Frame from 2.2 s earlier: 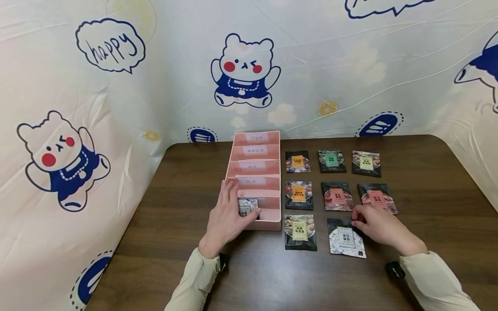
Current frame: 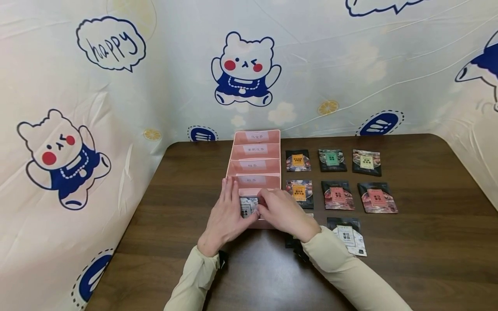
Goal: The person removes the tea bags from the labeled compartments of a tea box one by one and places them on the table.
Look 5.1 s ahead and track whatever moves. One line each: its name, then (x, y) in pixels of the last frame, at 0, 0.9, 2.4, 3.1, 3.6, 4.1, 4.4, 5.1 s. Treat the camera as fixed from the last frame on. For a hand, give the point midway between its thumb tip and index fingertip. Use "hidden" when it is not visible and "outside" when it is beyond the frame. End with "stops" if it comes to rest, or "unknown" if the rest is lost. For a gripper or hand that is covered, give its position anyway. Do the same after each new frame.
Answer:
white and black tea bag: (248, 206) (248, 207) (254, 207) (260, 198) (265, 193) (278, 192) (296, 192) (335, 198)
right hand: (250, 206) (244, 203) (255, 202) (262, 189) (268, 184) (282, 181) (300, 181) (340, 188)

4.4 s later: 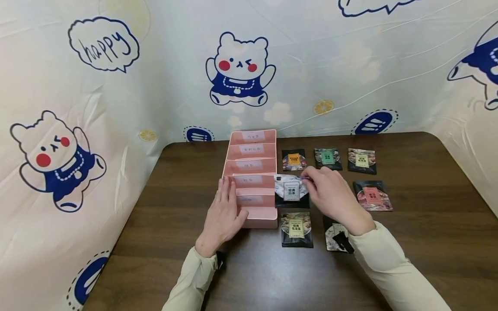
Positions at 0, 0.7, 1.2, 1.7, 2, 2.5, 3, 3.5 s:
white and black tea bag: (292, 191) (330, 197) (360, 203) (379, 212) (386, 219) (387, 230) (387, 236) (386, 236)
right hand: (295, 181) (335, 187) (365, 192) (382, 200) (389, 207) (389, 216) (388, 223) (388, 222)

